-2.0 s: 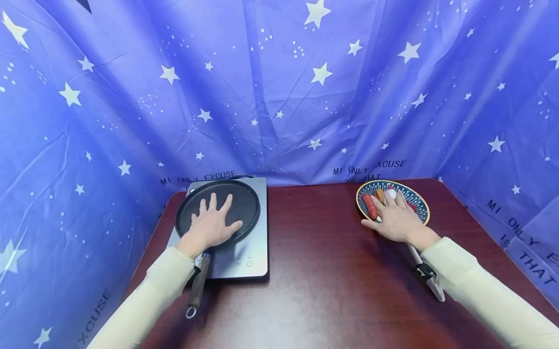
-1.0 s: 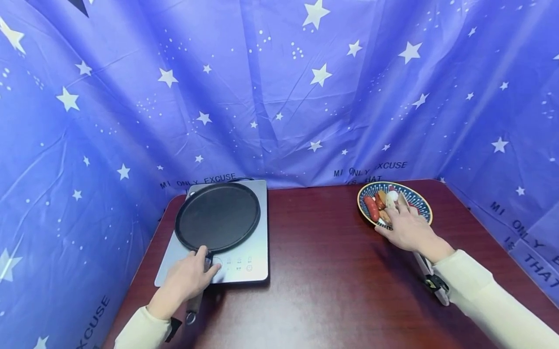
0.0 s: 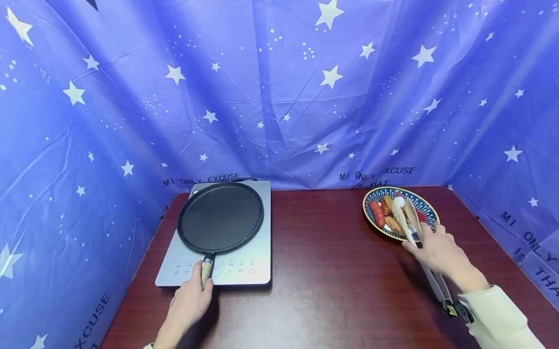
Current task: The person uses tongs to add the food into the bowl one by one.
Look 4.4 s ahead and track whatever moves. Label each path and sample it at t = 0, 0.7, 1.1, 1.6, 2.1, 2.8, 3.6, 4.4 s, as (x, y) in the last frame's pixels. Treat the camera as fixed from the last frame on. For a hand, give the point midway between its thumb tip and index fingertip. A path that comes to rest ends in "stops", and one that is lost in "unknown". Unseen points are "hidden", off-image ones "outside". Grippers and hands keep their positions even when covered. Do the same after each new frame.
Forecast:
cream kitchen tongs: (415, 241) (415, 241) (431, 254) (434, 252) (447, 251) (459, 254) (461, 257) (464, 252)
right hand: (421, 236) (430, 260) (433, 270) (436, 271) (451, 262) (464, 265) (470, 262) (471, 259)

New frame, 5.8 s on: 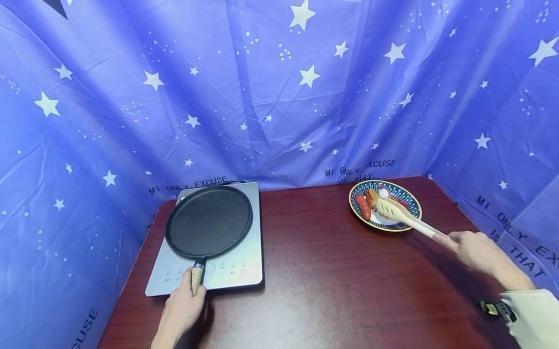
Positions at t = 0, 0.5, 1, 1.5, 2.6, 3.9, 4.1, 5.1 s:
cream kitchen tongs: (422, 228) (418, 229) (423, 232) (422, 231) (422, 228) (368, 222) (359, 222) (322, 223)
fried chicken piece: (380, 207) (379, 207) (383, 206) (382, 205) (381, 201) (324, 193) (316, 194) (279, 199)
right hand: (449, 245) (442, 247) (442, 246) (440, 246) (439, 244) (385, 235) (377, 236) (339, 236)

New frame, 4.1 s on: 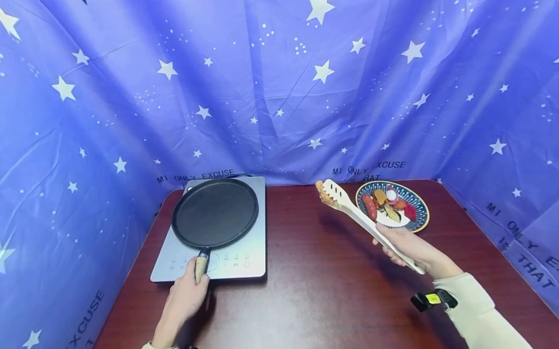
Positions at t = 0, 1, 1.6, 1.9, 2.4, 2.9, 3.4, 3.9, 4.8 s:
cream kitchen tongs: (367, 223) (329, 222) (304, 221) (292, 223) (271, 224) (259, 225) (256, 227) (248, 229) (239, 227)
fried chicken piece: (324, 192) (287, 196) (263, 198) (250, 200) (228, 204) (218, 212) (217, 217) (208, 221) (200, 223)
right hand: (384, 238) (346, 235) (322, 235) (309, 236) (289, 235) (281, 239) (280, 240) (272, 241) (263, 239)

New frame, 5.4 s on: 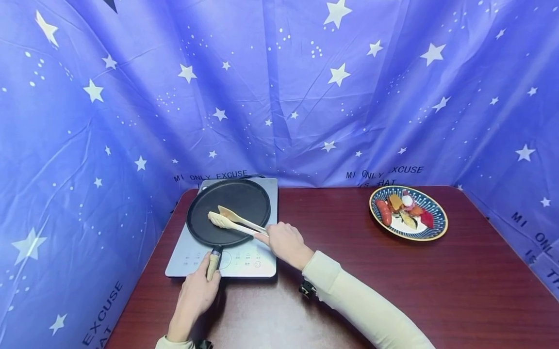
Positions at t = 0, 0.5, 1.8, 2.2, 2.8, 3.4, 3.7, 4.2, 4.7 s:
cream kitchen tongs: (248, 227) (246, 225) (256, 217) (289, 210) (343, 213) (376, 212) (385, 214) (398, 218) (408, 225)
right hand: (270, 239) (266, 237) (281, 232) (312, 229) (365, 233) (396, 230) (405, 229) (421, 238) (431, 242)

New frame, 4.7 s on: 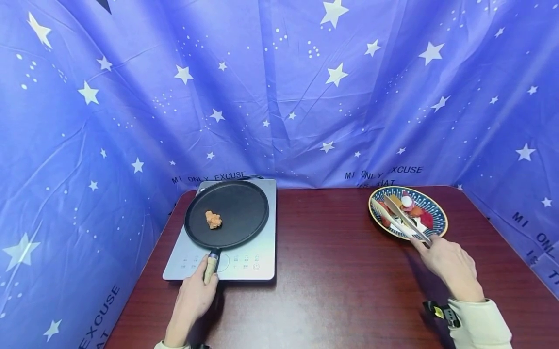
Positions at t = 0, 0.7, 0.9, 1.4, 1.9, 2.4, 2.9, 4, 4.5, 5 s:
cream kitchen tongs: (407, 226) (410, 232) (409, 231) (411, 233) (408, 231) (411, 228) (413, 229) (415, 237) (421, 238) (417, 234)
red sausage: (385, 220) (385, 220) (384, 219) (382, 216) (380, 213) (380, 207) (381, 207) (380, 215) (384, 220) (384, 221)
right hand: (431, 243) (434, 250) (434, 250) (433, 252) (432, 253) (430, 250) (431, 250) (436, 257) (445, 260) (444, 254)

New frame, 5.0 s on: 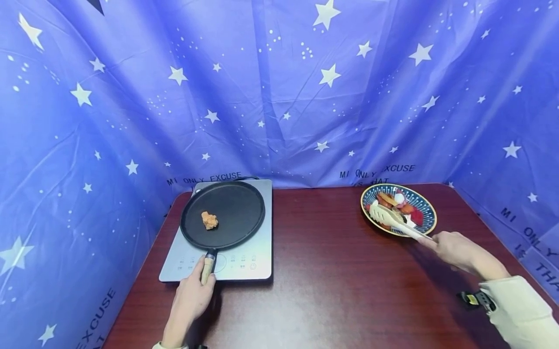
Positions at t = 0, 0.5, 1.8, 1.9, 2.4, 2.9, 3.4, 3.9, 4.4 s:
cream kitchen tongs: (410, 231) (416, 238) (419, 235) (420, 234) (421, 233) (414, 233) (398, 229) (372, 223) (347, 222)
red sausage: (377, 217) (376, 215) (384, 201) (385, 199) (383, 197) (376, 197) (358, 193) (331, 190) (306, 192)
right hand: (436, 250) (433, 252) (436, 251) (437, 251) (436, 249) (430, 249) (415, 244) (390, 239) (366, 237)

